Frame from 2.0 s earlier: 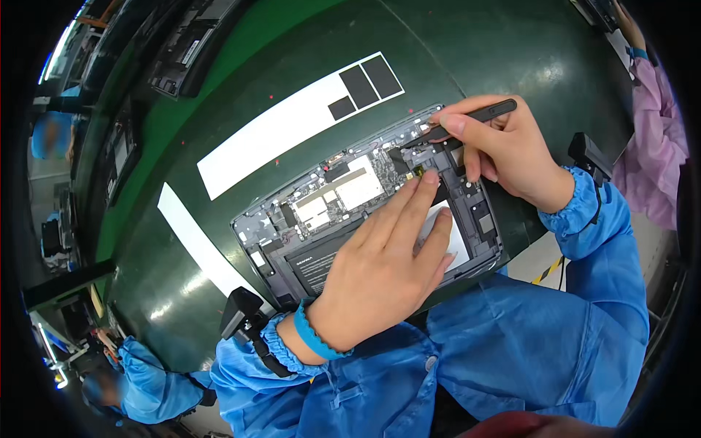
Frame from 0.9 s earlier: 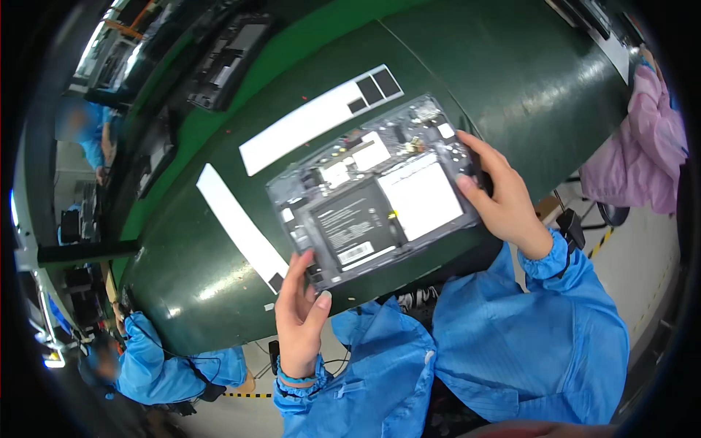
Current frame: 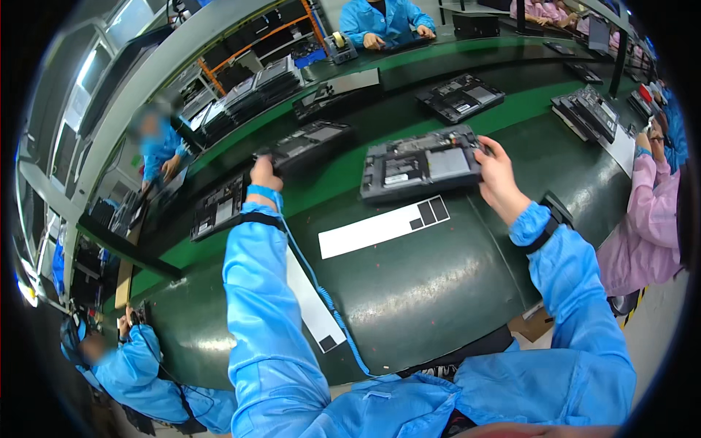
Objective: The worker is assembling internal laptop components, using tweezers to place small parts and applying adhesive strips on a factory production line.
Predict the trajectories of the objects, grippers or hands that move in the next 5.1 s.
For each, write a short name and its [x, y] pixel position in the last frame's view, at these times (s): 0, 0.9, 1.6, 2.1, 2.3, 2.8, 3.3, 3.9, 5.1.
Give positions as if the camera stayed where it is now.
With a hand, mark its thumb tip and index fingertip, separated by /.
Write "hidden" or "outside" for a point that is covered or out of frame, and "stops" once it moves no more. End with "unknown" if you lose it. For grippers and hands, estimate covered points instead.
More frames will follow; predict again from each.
black tweezers: [489, 242] [489, 242] [449, 193] [450, 194] [449, 194] [473, 193] [457, 226] [454, 228] [448, 229]
open laptop chassis: [422, 164] [279, 161] stops
open laptop chassis: [307, 145] [411, 288] [418, 287] stops
small black adhesive strip: [415, 221] [415, 221] [415, 221] [415, 221] [414, 212] [433, 211] [412, 244] stops
left hand: [276, 171]/[270, 158] [356, 316]/[332, 289] [418, 246]/[411, 221] [424, 246]/[413, 220] [423, 246]/[414, 220] [413, 229]/[401, 211] [405, 252]/[400, 255] [404, 247]/[398, 254] [409, 245]/[394, 253]
right hand: [471, 147]/[474, 133] [468, 246]/[463, 218] [437, 194]/[437, 196] [437, 196]/[436, 192] [440, 192]/[437, 189] [460, 193]/[455, 192] [444, 226]/[441, 223] [439, 228]/[440, 225] [436, 232]/[437, 231]

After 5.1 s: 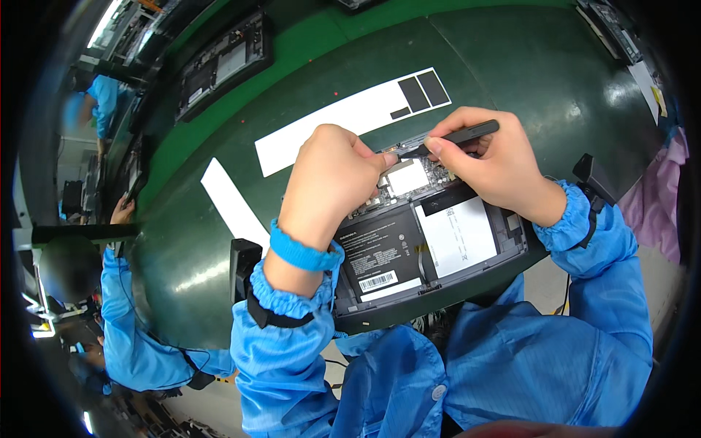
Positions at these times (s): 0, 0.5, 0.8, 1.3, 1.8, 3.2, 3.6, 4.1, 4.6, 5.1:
black tweezers: [449, 139] [459, 111] [451, 112] [300, 253] [302, 266] [390, 163] [386, 164] [301, 261] stops
left hand: [388, 160]/[365, 172] [362, 192]/[342, 199] [281, 286]/[267, 273] [301, 282]/[291, 270] [301, 286]/[292, 271] [388, 272]/[367, 215] [393, 267]/[365, 210] [307, 281]/[275, 256] [294, 277]/[276, 253] [288, 276]/[273, 251]
right hand: [431, 144]/[432, 142] [440, 109]/[437, 110] [432, 113]/[424, 111] [291, 267]/[296, 256] [292, 270]/[285, 258] [379, 164]/[373, 157] [376, 166]/[365, 151] [288, 271]/[294, 256] [298, 270]/[299, 256] [290, 273]/[288, 258]

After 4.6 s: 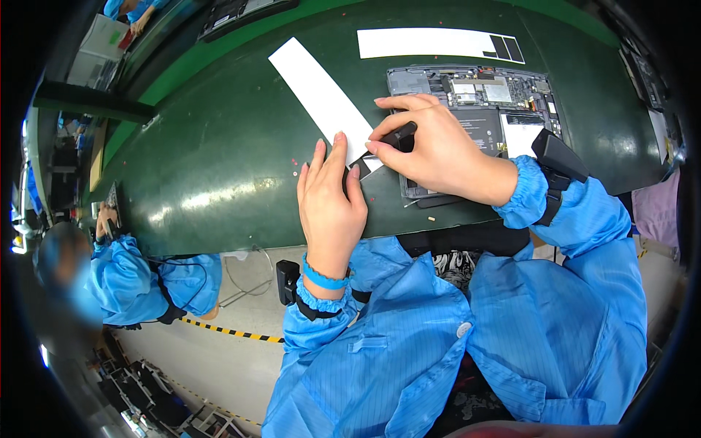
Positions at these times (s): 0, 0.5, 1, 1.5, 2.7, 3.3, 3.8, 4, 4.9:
black tweezers: [386, 141] [388, 139] [544, 78] [554, 83] [556, 87] [562, 116] hidden hidden [540, 37]
open laptop chassis: [473, 131] [473, 131] [473, 131] [473, 131] [473, 131] [462, 141] [494, 4] outside outside
small black adhesive strip: [360, 168] [357, 170] [487, 73] [520, 83] hidden hidden hidden hidden hidden
left hand: [353, 168]/[343, 138] [346, 166]/[340, 135] [365, 140]/[357, 106] [518, 164]/[532, 131] [520, 187]/[538, 137] [426, 194]/[414, 139] [423, 62]/[406, 18] [318, 0]/outside outside
right hand: [378, 149]/[378, 139] [374, 146]/[369, 135] [534, 75]/[520, 65] [548, 79]/[535, 74] [550, 81]/[536, 81] [567, 140]/[561, 121] [574, 14]/[569, 3] outside [535, 37]/[531, 28]

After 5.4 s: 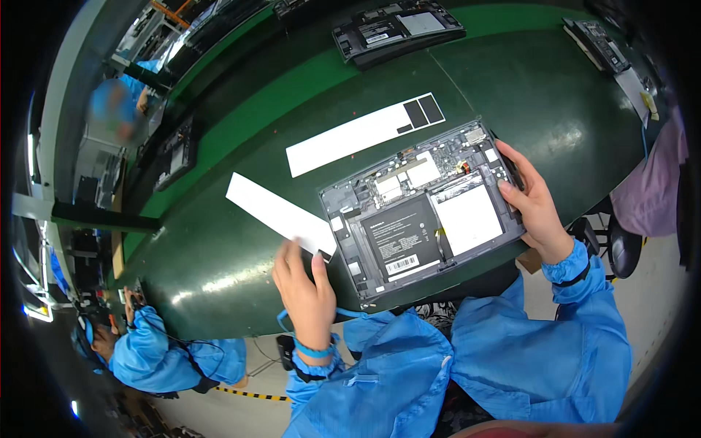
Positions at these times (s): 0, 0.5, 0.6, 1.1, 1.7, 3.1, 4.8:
black tweezers: [475, 83] [488, 99] [458, 74] [455, 103] [452, 100] [453, 140] [450, 131]
small black adhesive strip: [404, 129] [404, 129] [404, 129] [404, 129] [410, 126] [401, 169] [399, 173]
left hand: [319, 259]/[300, 239] [308, 236]/[300, 213] [340, 185]/[333, 164] [403, 166]/[386, 133] [398, 163]/[384, 133] [392, 172]/[387, 181] [390, 169]/[360, 189]
right hand: [497, 182]/[492, 145] [470, 101]/[461, 97] [445, 73]/[435, 79] [441, 106]/[439, 102] [440, 100]/[439, 102] [444, 142]/[435, 137] [442, 128]/[436, 125]

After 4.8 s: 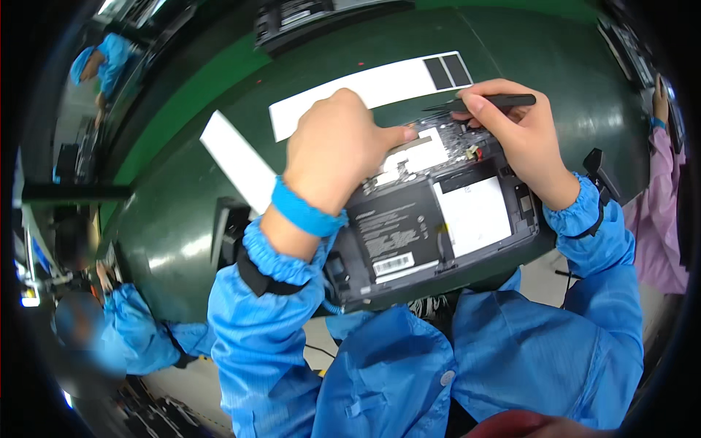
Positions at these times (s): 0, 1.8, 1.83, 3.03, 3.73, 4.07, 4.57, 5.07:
black tweezers: [482, 103] [426, 136] [419, 141] [422, 133] [421, 137] [420, 132] [430, 118] [529, 93]
small black adhesive strip: hidden [354, 175] [351, 179] [361, 166] [362, 170] [361, 161] hidden hidden
left hand: [398, 137]/[357, 158] [373, 236]/[379, 211] [381, 242]/[391, 218] unknown
right hand: [474, 98]/[464, 93] [407, 130]/[396, 123] [402, 138]/[392, 131] [408, 133]/[400, 128] [404, 137]/[398, 134] [404, 134]/[399, 130] [416, 115]/[402, 103] [527, 77]/[511, 72]

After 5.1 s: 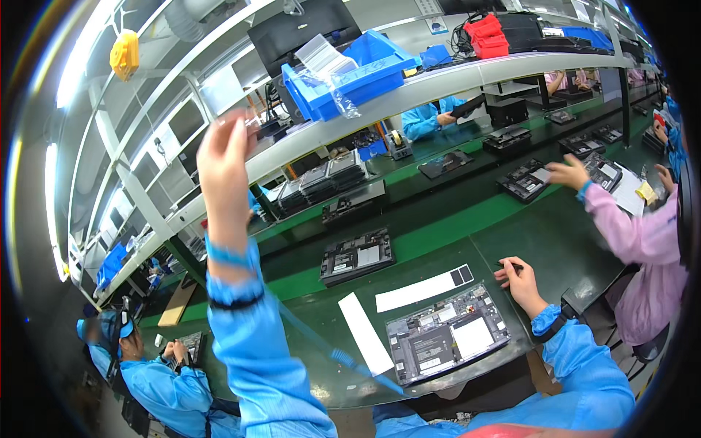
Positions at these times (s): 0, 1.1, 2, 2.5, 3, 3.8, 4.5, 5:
black tweezers: [510, 269] [508, 268] [380, 278] [379, 286] [379, 286] [435, 265] [483, 291] [483, 289]
sheet of black adhesive strips: hidden [297, 281] [379, 351] [380, 354] [380, 353] [375, 355] [363, 335] [363, 335]
small black adhesive strip: hidden hidden hidden [365, 305] [365, 305] [407, 290] [458, 313] [458, 312]
left hand: [239, 121]/[246, 112] [293, 362]/[292, 356] [380, 325]/[364, 301] [381, 326]/[363, 303] [381, 326]/[363, 302] [368, 317]/[358, 304] [465, 355]/[472, 339] [465, 356]/[467, 347]
right hand: [505, 261]/[499, 262] [504, 260]/[498, 265] [369, 283]/[376, 286] [370, 289]/[379, 293] [370, 291]/[374, 290] [421, 270]/[421, 269] [476, 293]/[473, 294] [474, 293]/[474, 295]

